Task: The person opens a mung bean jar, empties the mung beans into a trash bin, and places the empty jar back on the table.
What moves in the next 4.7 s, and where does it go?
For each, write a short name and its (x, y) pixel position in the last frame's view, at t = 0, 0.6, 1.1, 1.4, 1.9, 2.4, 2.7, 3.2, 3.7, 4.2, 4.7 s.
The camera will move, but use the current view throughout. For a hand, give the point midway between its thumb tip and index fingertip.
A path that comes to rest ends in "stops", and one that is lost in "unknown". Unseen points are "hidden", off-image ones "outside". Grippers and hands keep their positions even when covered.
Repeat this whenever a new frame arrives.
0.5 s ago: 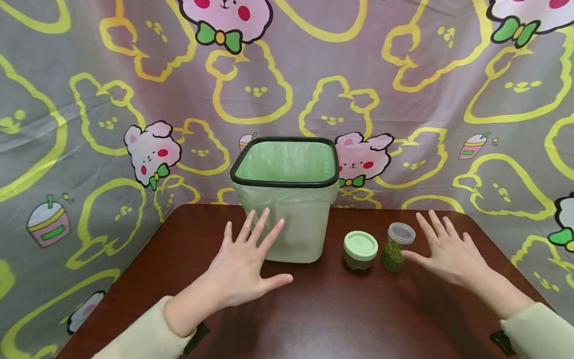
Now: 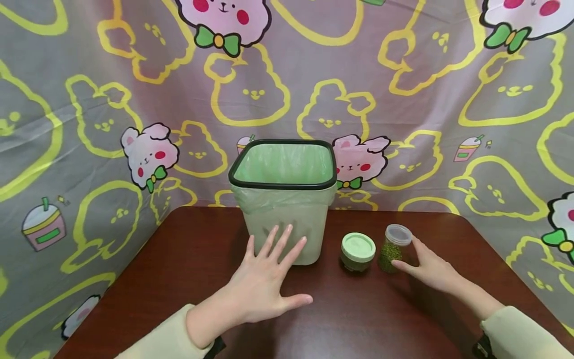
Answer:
clear plastic jar of mung beans: (393, 250) (394, 252) (399, 247) (411, 238) (419, 230) (419, 231) (415, 231) (411, 233) (406, 238) (402, 237) (399, 235)
translucent round jar lid: (398, 234) (399, 235) (404, 227) (411, 214) (414, 206) (400, 210) (394, 214) (385, 218) (377, 225) (374, 224) (370, 223)
left hand: (310, 267) (329, 276) (338, 270) (347, 263) (368, 247) (373, 224) (378, 213) (386, 218) (385, 225) (382, 226) (376, 223)
right hand: (402, 248) (392, 253) (397, 246) (405, 236) (416, 233) (413, 235) (410, 237) (403, 238) (400, 243) (396, 241) (391, 239)

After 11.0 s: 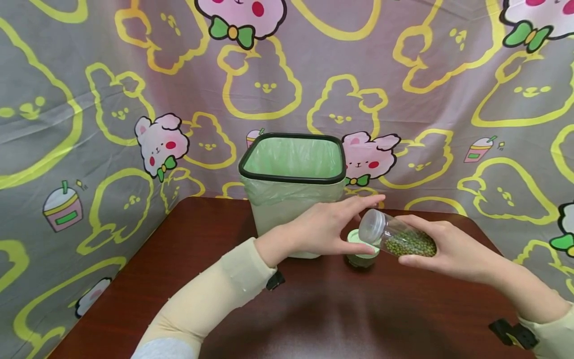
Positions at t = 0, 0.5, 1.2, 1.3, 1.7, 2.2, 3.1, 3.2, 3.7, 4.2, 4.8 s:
translucent round jar lid: (372, 226) (368, 228) (370, 231) (371, 230) (373, 231) (369, 229) (370, 225) (369, 226) (368, 226) (363, 224) (318, 237)
left hand: (380, 226) (372, 230) (374, 229) (375, 228) (377, 231) (374, 231) (372, 226) (371, 227) (371, 228) (364, 226) (326, 238)

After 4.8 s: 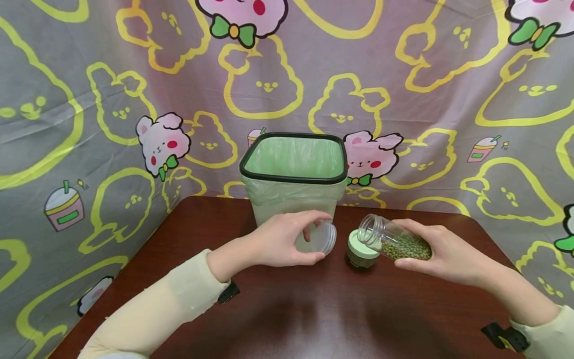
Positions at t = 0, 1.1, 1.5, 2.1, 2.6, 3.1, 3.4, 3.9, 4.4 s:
clear plastic jar of mung beans: (395, 239) (389, 240) (388, 239) (388, 239) (384, 239) (384, 239) (384, 239) (382, 239) (383, 224)
translucent round jar lid: (318, 238) (268, 287) (264, 288) stops
left hand: (327, 238) (267, 290) (264, 292) (268, 280) (276, 239) (273, 171) (270, 155) (269, 159) (270, 160)
right hand: (390, 245) (386, 245) (384, 245) (384, 245) (380, 244) (381, 243) (380, 243) (378, 244) (382, 230)

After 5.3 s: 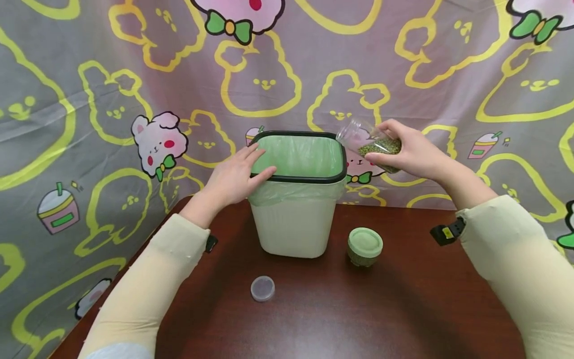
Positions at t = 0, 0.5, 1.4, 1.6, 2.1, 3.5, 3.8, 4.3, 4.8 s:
clear plastic jar of mung beans: (370, 144) (355, 127) (343, 105) (341, 118) (337, 125) (335, 122) stops
right hand: (370, 145) (352, 126) (338, 106) (335, 115) (333, 125) (333, 122) stops

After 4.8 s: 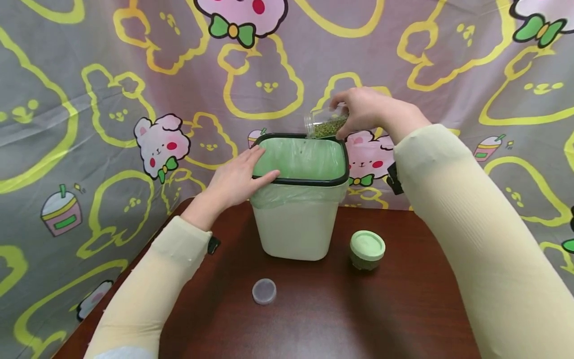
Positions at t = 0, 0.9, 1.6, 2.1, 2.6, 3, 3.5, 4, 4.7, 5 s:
clear plastic jar of mung beans: (335, 123) (336, 123) (337, 127) (330, 110) (330, 124) (331, 121) (330, 112) stops
right hand: (333, 122) (335, 123) (336, 128) (333, 109) (332, 125) (333, 122) (333, 112) (330, 119) (333, 111) (333, 112)

